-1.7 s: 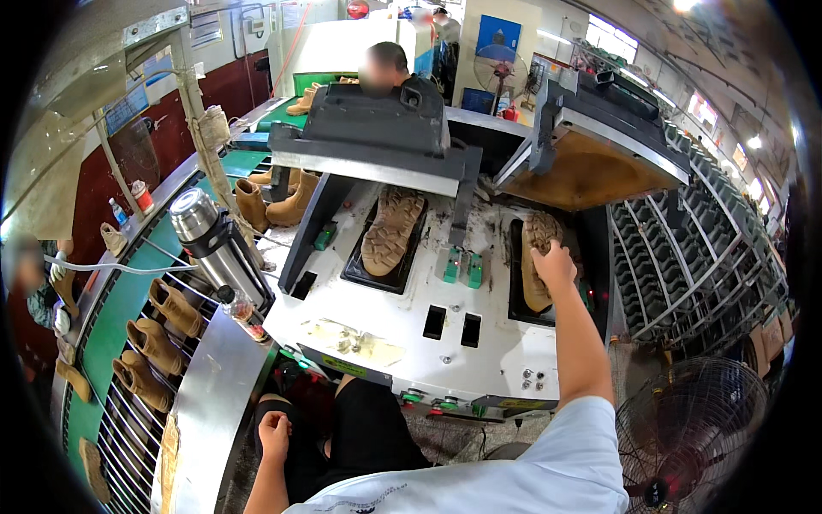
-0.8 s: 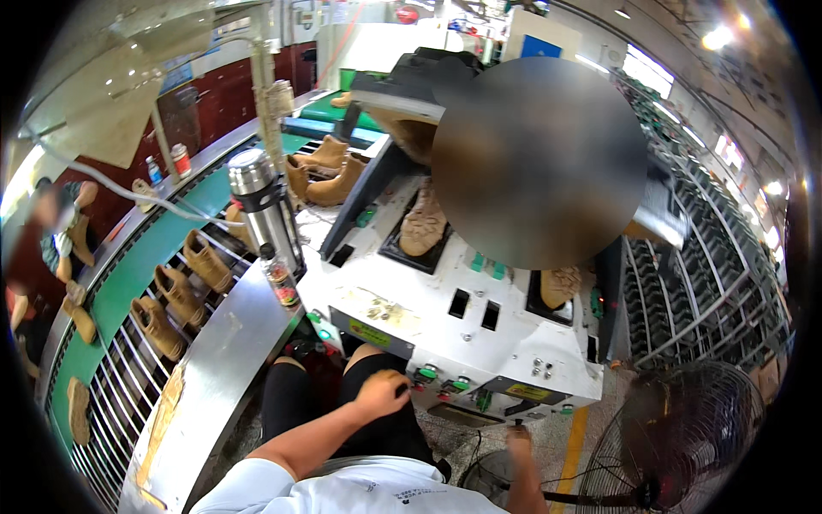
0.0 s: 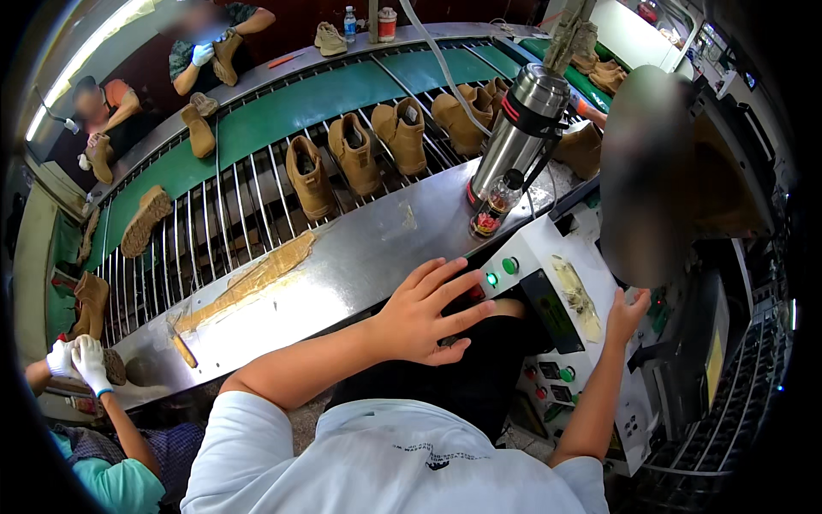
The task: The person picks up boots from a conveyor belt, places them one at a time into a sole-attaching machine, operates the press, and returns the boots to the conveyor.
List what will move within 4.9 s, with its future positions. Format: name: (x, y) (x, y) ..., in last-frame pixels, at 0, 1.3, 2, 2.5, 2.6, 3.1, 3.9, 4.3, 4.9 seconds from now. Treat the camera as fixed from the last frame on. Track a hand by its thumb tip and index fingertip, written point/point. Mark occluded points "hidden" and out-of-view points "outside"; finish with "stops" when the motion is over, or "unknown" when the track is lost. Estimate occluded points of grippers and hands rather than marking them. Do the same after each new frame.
tan suede boot: hidden (640, 239) (659, 303) (356, 251) (296, 254) (258, 201) (280, 190) stops
left hand: (465, 337)/(491, 306) (362, 275)/(354, 312) (382, 279)/(379, 300) (291, 300)/(332, 258) (256, 302)/(279, 262) (270, 214)/(254, 201) (224, 333)/(226, 332) (224, 332)/(231, 328) (196, 289)/(198, 287)
right hand: (624, 291)/(642, 281) (632, 229)/(664, 232) (629, 303)/(653, 311) (488, 362)/(474, 314) (476, 347)/(466, 308) (482, 354)/(481, 335) (477, 376)/(474, 362) (454, 375)/(446, 363) (372, 265)/(372, 262)

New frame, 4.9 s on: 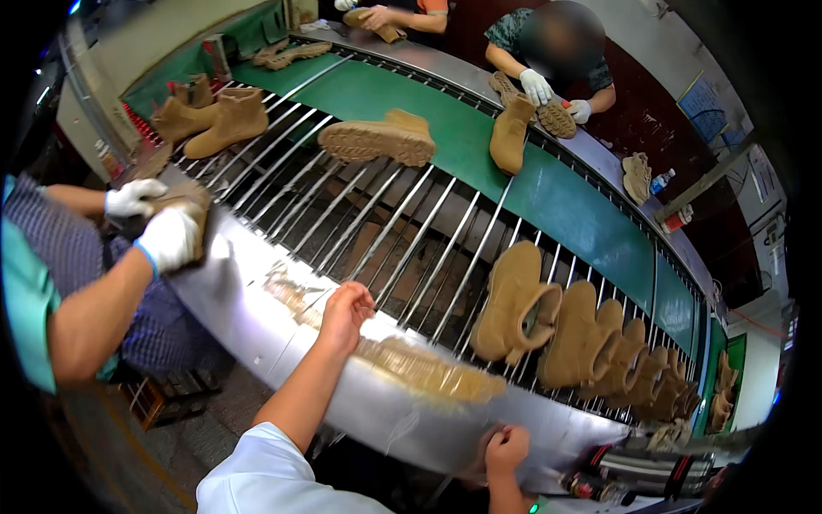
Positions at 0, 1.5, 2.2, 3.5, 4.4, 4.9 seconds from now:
tan suede boot: (378, 139) (409, 499) hidden outside outside outside
left hand: (357, 288)/(362, 291) outside/(395, 509) (441, 469)/(442, 468) (441, 393)/(439, 394) (545, 494)/(540, 487) outside/(550, 510)
right hand: (505, 438)/(508, 436) outside/(439, 492) unknown

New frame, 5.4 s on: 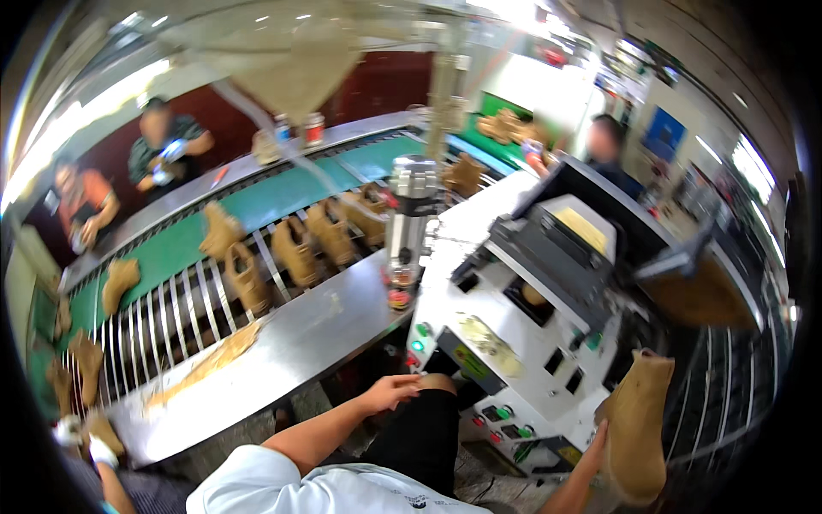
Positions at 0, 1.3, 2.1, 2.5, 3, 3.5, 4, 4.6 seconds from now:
tan suede boot: (637, 427) (199, 295) (199, 296) (214, 293) stops
tan suede boot: (220, 230) (220, 230) (230, 204) (221, 267) (353, 374) (485, 413) (462, 431) (646, 393)
left hand: (415, 388)/(419, 376) (215, 314)/(194, 308) (219, 315)/(193, 306) (247, 330)/(261, 328) (342, 349)/(370, 347) (448, 378)/(470, 365) (465, 416)/(482, 393) (442, 419)/(442, 415)
right hand: (600, 420)/(607, 418) (251, 292)/(252, 283) (235, 172)/(234, 172) (247, 252)/(246, 238) (425, 351)/(426, 336) (511, 439)/(502, 398) (473, 458)/(493, 415) (650, 412)/(679, 387)

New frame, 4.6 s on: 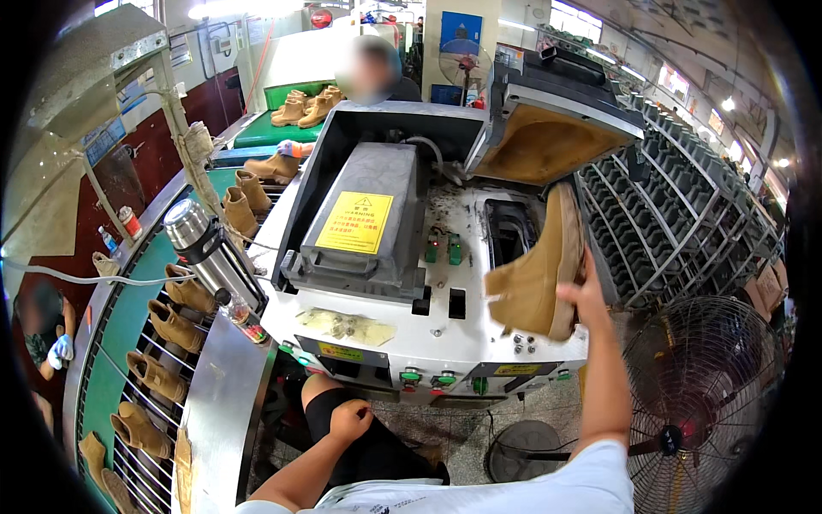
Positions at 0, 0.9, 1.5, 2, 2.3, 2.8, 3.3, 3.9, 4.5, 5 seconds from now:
tan suede boot: hidden hidden hidden (357, 228) (357, 228) (372, 217) (373, 224) (174, 429) (149, 456) (141, 439)
tan suede boot: (539, 272) (515, 230) (519, 235) stops
left hand: (369, 411)/(367, 407) (356, 407)/(355, 405) (413, 399)/(412, 397) (431, 392)/(438, 405) outside (236, 422)/(237, 423) (232, 453)/(234, 454) (189, 488)/(188, 453) (153, 455)/(149, 462) (158, 444)/(143, 450)
right hand: (557, 289)/(578, 243) (507, 242)/(531, 223) (568, 318)/(572, 321) (509, 401)/(507, 402) (385, 327)/(384, 321) (359, 224)/(393, 192) (373, 270)/(413, 238) (219, 478)/(197, 444) (306, 431)/(290, 411) (305, 428)/(292, 411)

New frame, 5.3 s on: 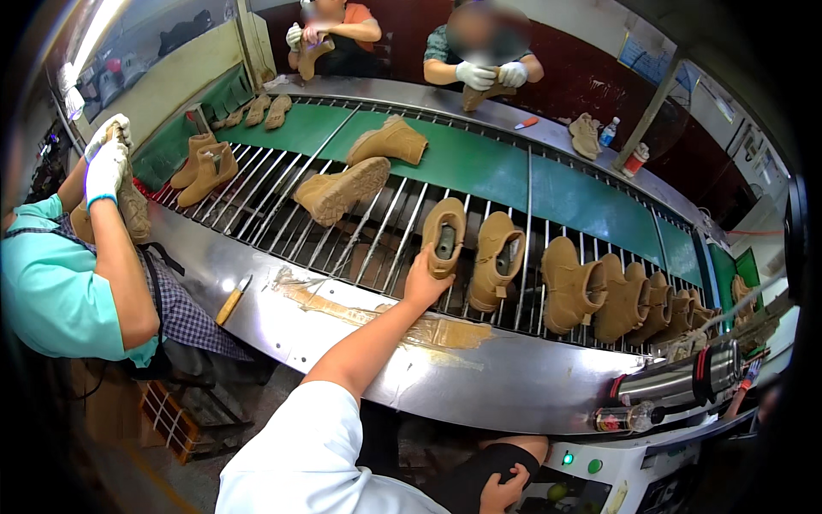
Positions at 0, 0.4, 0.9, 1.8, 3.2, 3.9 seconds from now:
tan suede boot: (443, 236) (457, 248) stops
tan suede boot: (342, 190) (342, 190) (354, 189) (570, 494) outside (670, 497)
left hand: (451, 278)/(430, 245) (348, 229)/(356, 202) (345, 218)/(349, 185) (501, 488)/(514, 476) (472, 395)/(469, 398) (460, 394)/(457, 398)
right hand: (499, 475)/(517, 465) (505, 477)/(522, 471) (505, 475)/(522, 468) (577, 510)/(576, 479) unknown

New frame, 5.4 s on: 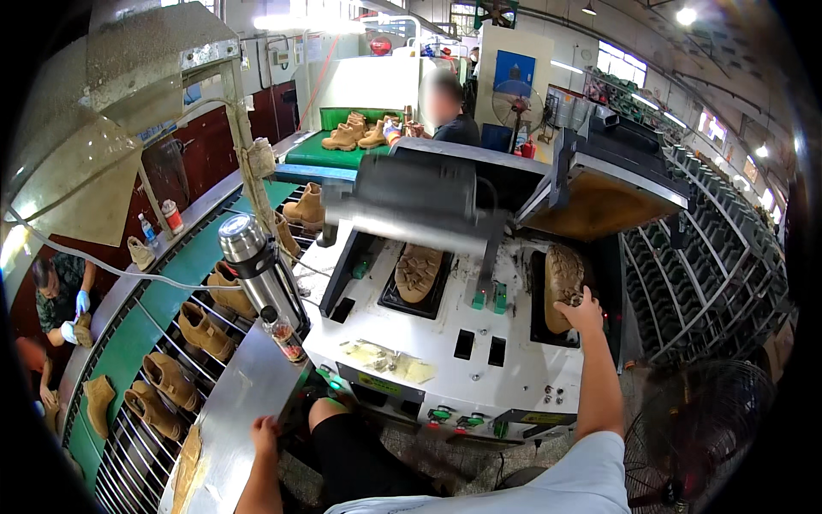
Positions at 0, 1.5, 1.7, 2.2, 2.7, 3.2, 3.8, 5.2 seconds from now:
tan suede boot: (563, 285) (174, 469) (139, 449) (146, 421) stops
tan suede boot: hidden (55, 359) (55, 359) (55, 359) (55, 359) (90, 352) (87, 345) outside
left hand: (271, 417)/(273, 416) (182, 504)/(177, 482) (145, 467)/(142, 459) (166, 435)/(148, 435) (159, 447)/(155, 438) (122, 371)/(131, 377) (112, 375)/(119, 377) (299, 434)/(311, 439)
right hand: (560, 312)/(590, 288) (262, 486)/(256, 472) (294, 481)/(291, 471) (285, 461)/(283, 456) (254, 413)/(252, 410) (269, 408)/(270, 407) (259, 415)/(259, 412) (412, 464)/(371, 472)

